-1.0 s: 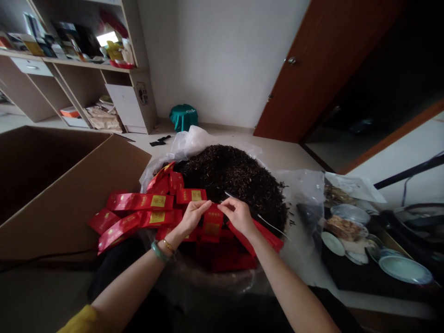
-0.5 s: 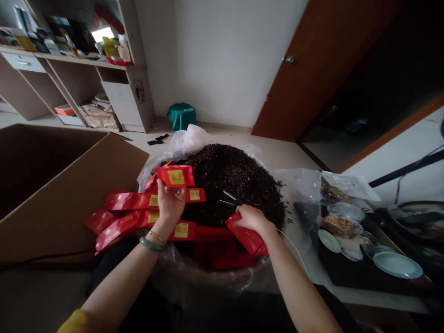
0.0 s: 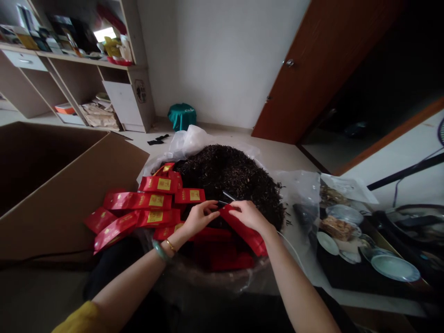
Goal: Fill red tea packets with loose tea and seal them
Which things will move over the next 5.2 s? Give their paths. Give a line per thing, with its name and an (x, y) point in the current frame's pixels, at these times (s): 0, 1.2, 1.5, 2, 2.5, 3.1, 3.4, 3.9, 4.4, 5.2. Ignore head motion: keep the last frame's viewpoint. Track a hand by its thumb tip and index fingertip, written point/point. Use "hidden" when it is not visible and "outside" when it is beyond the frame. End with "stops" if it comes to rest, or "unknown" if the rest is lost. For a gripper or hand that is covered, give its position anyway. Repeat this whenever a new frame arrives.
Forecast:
red tea packet with gold label: (234, 220) (218, 213) (219, 216) (220, 218) (237, 225) (216, 208) (218, 211) (219, 208) (217, 212) (215, 216)
left hand: (219, 212)/(217, 203) (217, 211)/(217, 208) (218, 212)/(218, 207) (219, 213)/(219, 200) (225, 226)/(227, 212) (218, 210)/(219, 216) (218, 213)/(214, 222) (215, 212)/(212, 215) (214, 207)/(209, 218) (211, 207)/(211, 209)
right hand: (229, 212)/(224, 212) (225, 201)/(219, 192) (224, 203)/(221, 206) (226, 205)/(221, 205) (245, 212)/(244, 216) (226, 203)/(220, 191) (224, 201)/(225, 205) (218, 211)/(220, 211) (214, 216)/(220, 230) (212, 220)/(209, 220)

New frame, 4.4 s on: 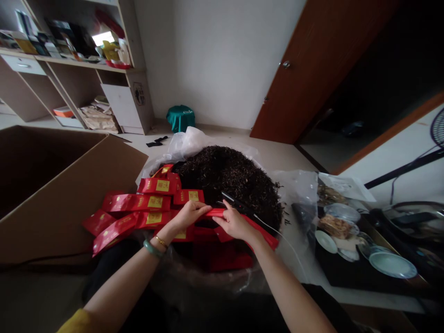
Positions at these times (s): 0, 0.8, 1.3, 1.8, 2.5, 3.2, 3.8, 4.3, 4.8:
red tea packet with gold label: (215, 213) (213, 217) (215, 214) (214, 217) (210, 213) (213, 210) (208, 209) (204, 204) (203, 202)
left hand: (212, 208)/(208, 218) (209, 207)/(210, 210) (214, 220)/(218, 202) (211, 222)/(215, 205) (209, 218)/(210, 205) (211, 217)/(212, 204) (206, 213)/(209, 203) (204, 209)/(204, 198) (203, 208)/(203, 198)
right hand: (212, 216)/(218, 231) (210, 220)/(207, 221) unknown

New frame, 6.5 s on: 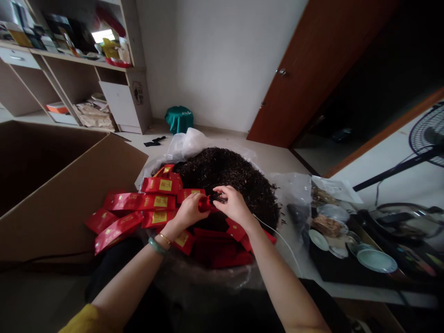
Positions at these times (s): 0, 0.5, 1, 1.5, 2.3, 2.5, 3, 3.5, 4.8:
left hand: (207, 210)/(207, 199) (206, 211)/(207, 196) (208, 212)/(208, 195) (208, 214)/(211, 200) (217, 217)/(214, 209) (218, 216)/(213, 212) (219, 217)/(216, 210) stops
right hand: (216, 201)/(211, 191) (215, 199)/(203, 191) (224, 194)/(211, 185) (207, 208)/(212, 207) (212, 210)/(211, 210) (219, 208)/(215, 201) (221, 206)/(217, 206) (237, 194)/(235, 192) (231, 206)/(226, 197)

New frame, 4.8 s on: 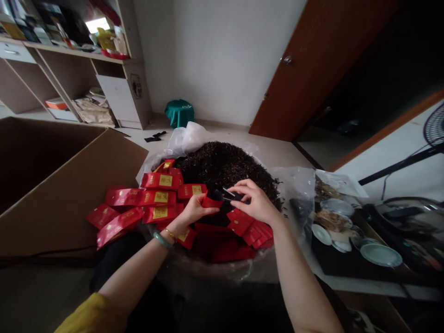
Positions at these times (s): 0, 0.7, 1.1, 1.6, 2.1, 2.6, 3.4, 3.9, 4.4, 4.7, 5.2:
red tea packet with gold label: (210, 203) (211, 208) (210, 210) (209, 211) (213, 215) (210, 216) (208, 212) (208, 212) (207, 217) stops
black handheld heat sealer: (236, 198) hidden hidden hidden hidden hidden (238, 195) (239, 190) (221, 199) stops
left hand: (220, 210)/(217, 203) (214, 196)/(215, 197) (212, 194)/(207, 193) (211, 194)/(210, 195) (215, 199)/(214, 200) (216, 202)/(213, 201) (218, 202)/(217, 202) (218, 203)/(217, 203) (219, 206)/(219, 205) stops
right hand: (232, 201)/(227, 192) (215, 202)/(218, 205) (216, 196)/(216, 197) (214, 199)/(218, 203) (215, 202)/(216, 197) (215, 200)/(216, 200) (229, 193)/(229, 185) (235, 193)/(236, 184) (222, 204)/(218, 197) (222, 203)/(217, 197) (222, 207)/(218, 197)

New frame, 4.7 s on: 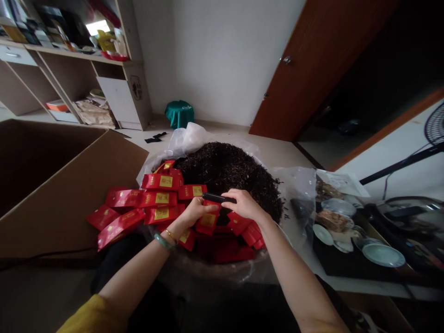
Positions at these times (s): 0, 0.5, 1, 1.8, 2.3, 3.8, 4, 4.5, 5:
red tea packet with gold label: (207, 217) (208, 217) (209, 217) (213, 213) (219, 215) (108, 197) stops
red tea packet with gold label: (239, 223) (239, 223) (239, 223) (239, 223) (239, 223) (237, 221) (236, 223) (224, 200) (222, 202)
black handheld heat sealer: (221, 199) (222, 200) (222, 199) (239, 196) hidden (243, 199) stops
left hand: (220, 207)/(218, 205) (221, 210)/(220, 203) (221, 210)/(218, 207) (215, 192)/(215, 199) (219, 196)/(219, 204) (220, 211)/(223, 206) (221, 213)/(225, 208) (219, 199)/(218, 204) (221, 203)/(222, 203)
right hand: (223, 203)/(218, 198) (223, 208)/(219, 198) (223, 204)/(219, 197) (236, 195)/(235, 189) (221, 193)/(221, 200) (235, 230)/(227, 216) (246, 231)/(234, 216) (231, 197)/(228, 190) (230, 194)/(229, 179)

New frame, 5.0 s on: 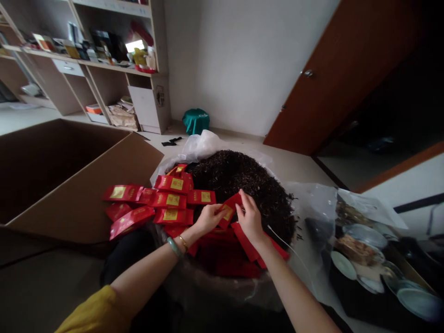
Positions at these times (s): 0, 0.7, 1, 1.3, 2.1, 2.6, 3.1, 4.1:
red tea packet with gold label: (229, 210) (227, 212) (227, 212) (229, 208) (228, 211) (228, 211) (223, 208) (220, 207)
left hand: (228, 211)/(229, 211) (227, 212)/(229, 210) (224, 207)/(224, 213) (223, 207)/(222, 214) (219, 218)/(227, 201) (216, 215)/(224, 201) (217, 212)/(221, 199) (221, 213)/(222, 199)
right hand: (238, 203)/(238, 188) (238, 202)/(238, 198) (234, 205)/(239, 215) (229, 209)/(232, 213) (228, 206)/(220, 206) (236, 199)/(218, 209) unknown

